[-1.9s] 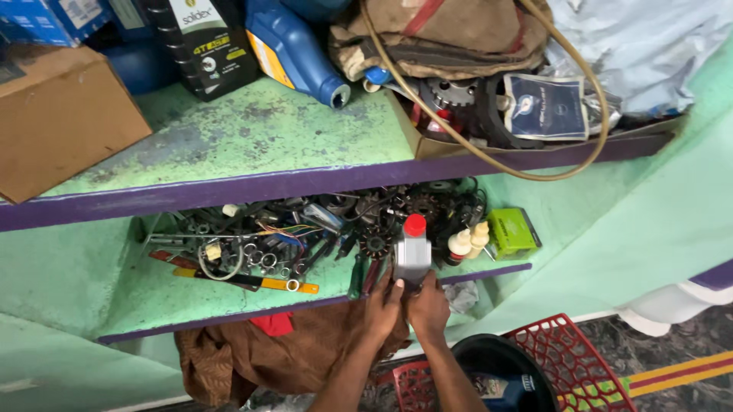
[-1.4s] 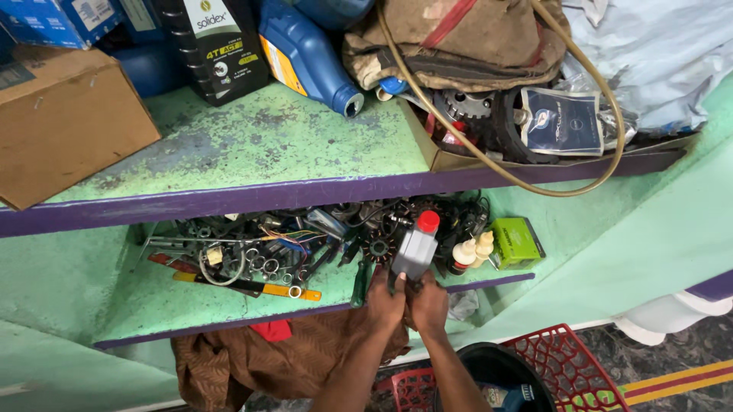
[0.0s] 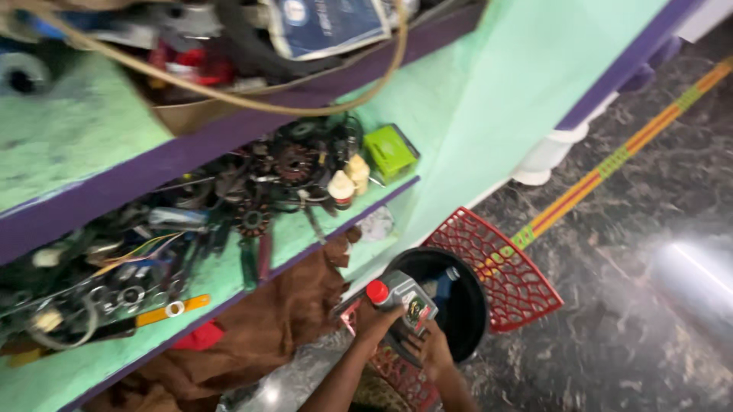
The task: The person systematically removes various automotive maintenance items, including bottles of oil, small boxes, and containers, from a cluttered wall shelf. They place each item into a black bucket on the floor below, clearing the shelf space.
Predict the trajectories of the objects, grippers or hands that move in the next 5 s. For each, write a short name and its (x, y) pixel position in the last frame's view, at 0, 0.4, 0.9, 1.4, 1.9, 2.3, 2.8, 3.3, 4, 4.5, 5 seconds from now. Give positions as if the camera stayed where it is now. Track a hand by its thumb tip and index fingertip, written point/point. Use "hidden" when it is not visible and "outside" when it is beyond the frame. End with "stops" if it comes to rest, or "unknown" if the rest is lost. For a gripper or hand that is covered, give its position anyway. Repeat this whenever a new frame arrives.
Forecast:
small grey oil bottle with red cap and dark label: (404, 301) (407, 314) (398, 318) (411, 310) (417, 322) stops
left hand: (405, 306)/(395, 290) (418, 313)/(398, 294) (389, 310)/(379, 296) (384, 310)/(376, 301) (324, 308)/(329, 292) (56, 403)/(80, 357) outside unknown
right hand: (424, 319)/(418, 313) (422, 321)/(423, 319) (406, 317)/(401, 319) (405, 311)/(404, 311) (353, 309)/(350, 285) (111, 363)/(103, 304) outside unknown

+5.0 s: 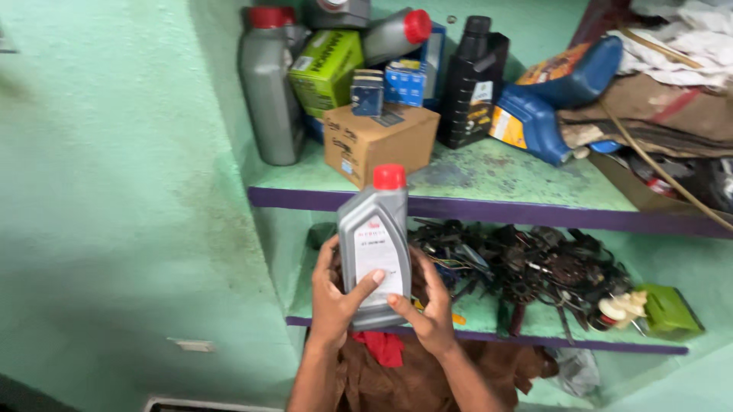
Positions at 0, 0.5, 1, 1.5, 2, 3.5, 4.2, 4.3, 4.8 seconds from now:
grey oil bottle with red cap and white label: (376, 252) (493, 311) (559, 351) outside outside outside stops
left hand: (381, 273)/(357, 235) (509, 327)/(488, 289) (576, 345)/(550, 321) outside/(613, 406) outside outside (628, 337)/(608, 294) (606, 320)/(586, 275) (464, 255)/(443, 206)
right hand: (391, 296)/(407, 245) (509, 351)/(519, 310) (590, 386)/(597, 374) outside outside outside (641, 341)/(613, 291) (623, 327)/(594, 272) (470, 270)/(461, 211)

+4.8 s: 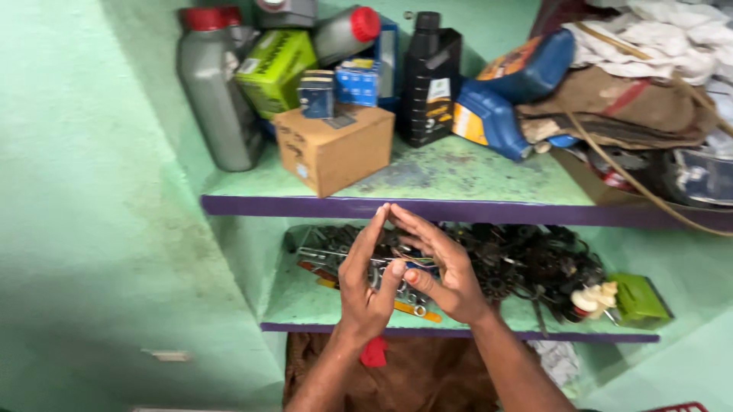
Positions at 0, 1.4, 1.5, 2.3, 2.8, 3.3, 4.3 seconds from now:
black Solidex oil bottle: (428, 82) (434, 74) (438, 74) (436, 119) (458, 169) (525, 351) (547, 370)
left hand: (403, 259)/(383, 210) (446, 160)/(396, 108) (445, 162)/(398, 105) (425, 163)/(396, 102) (449, 209)/(422, 146) (526, 369)/(519, 326) (557, 375)/(541, 357)
right hand: (409, 274)/(404, 214) (408, 105)/(477, 47) (413, 103)/(482, 48) (448, 167)/(481, 112) (464, 232)/(502, 163) (581, 310)/(564, 271) outside/(579, 408)

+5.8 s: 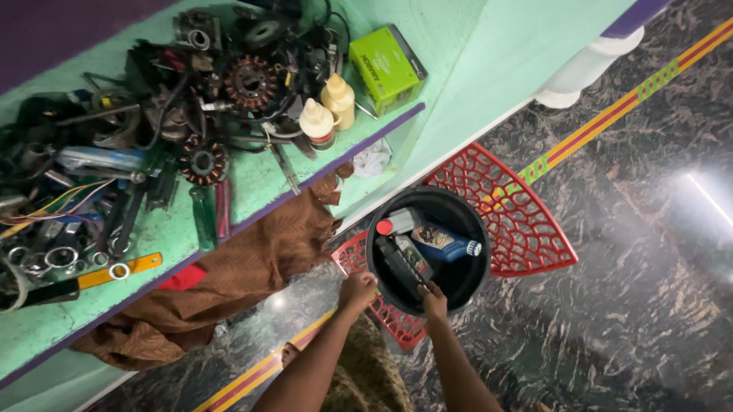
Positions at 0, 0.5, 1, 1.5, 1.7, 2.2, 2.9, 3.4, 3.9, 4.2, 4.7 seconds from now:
blue Servo oil bottle with orange label: outside outside outside outside outside outside hidden hidden outside outside (229, 217)
left hand: (377, 278)/(376, 278) (372, 269)/(361, 252) (266, 288)/(237, 238) unknown
right hand: (416, 278)/(425, 270) (378, 254)/(385, 240) (284, 280)/(272, 229) outside unknown

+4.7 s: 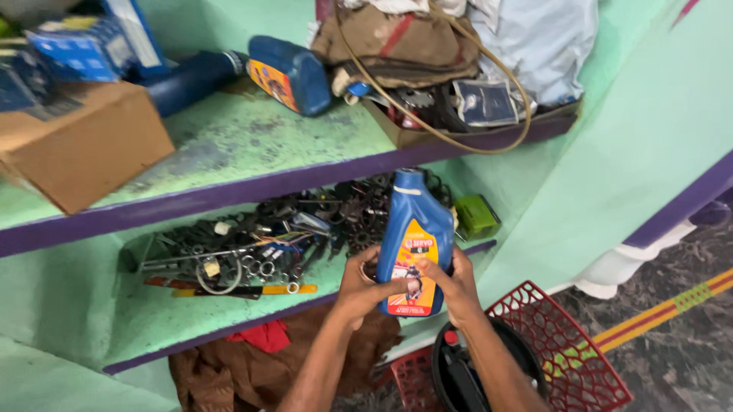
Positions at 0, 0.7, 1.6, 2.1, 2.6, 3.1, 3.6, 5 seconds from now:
blue Servo oil bottle with orange label: (415, 248) (431, 280) (484, 349) (486, 364) (481, 372) stops
left hand: (415, 285)/(406, 257) (417, 285)/(422, 271) (486, 332)/(480, 316) (465, 363)/(456, 361) (455, 345)/(453, 346) (424, 292)/(430, 297) (349, 213)/(340, 236) (220, 105)/(215, 97)
right hand: (422, 262)/(423, 245) (464, 302)/(457, 280) (506, 342)/(508, 320) (490, 364)/(500, 339) (510, 332)/(497, 332) (496, 299)/(468, 292) (413, 241)/(399, 226) (259, 58)/(291, 17)

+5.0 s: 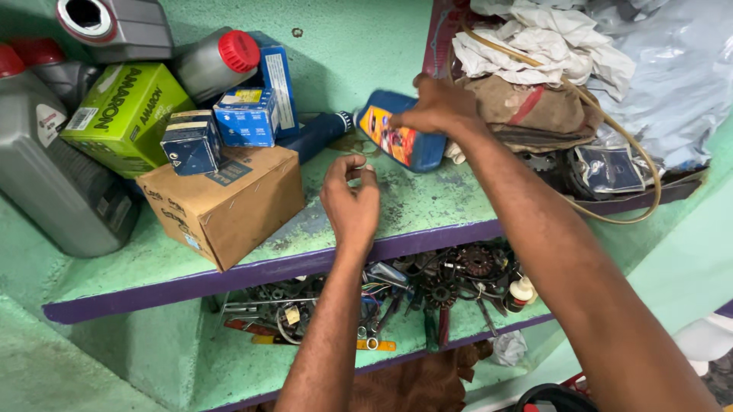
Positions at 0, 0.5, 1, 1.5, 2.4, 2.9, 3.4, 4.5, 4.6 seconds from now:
blue Servo oil bottle with orange label and white neck ring: (401, 129) (484, 68) (490, 236) (574, 286) outside outside outside outside outside
left hand: (367, 168)/(362, 159) (369, 169)/(370, 167) (392, 169)/(390, 173) (457, 294)/(456, 295) outside/(516, 393) outside outside outside outside
right hand: (393, 123)/(421, 85) (507, 82)/(517, 62) (498, 259)/(502, 227) (581, 312)/(587, 276) outside/(537, 408) outside outside outside outside

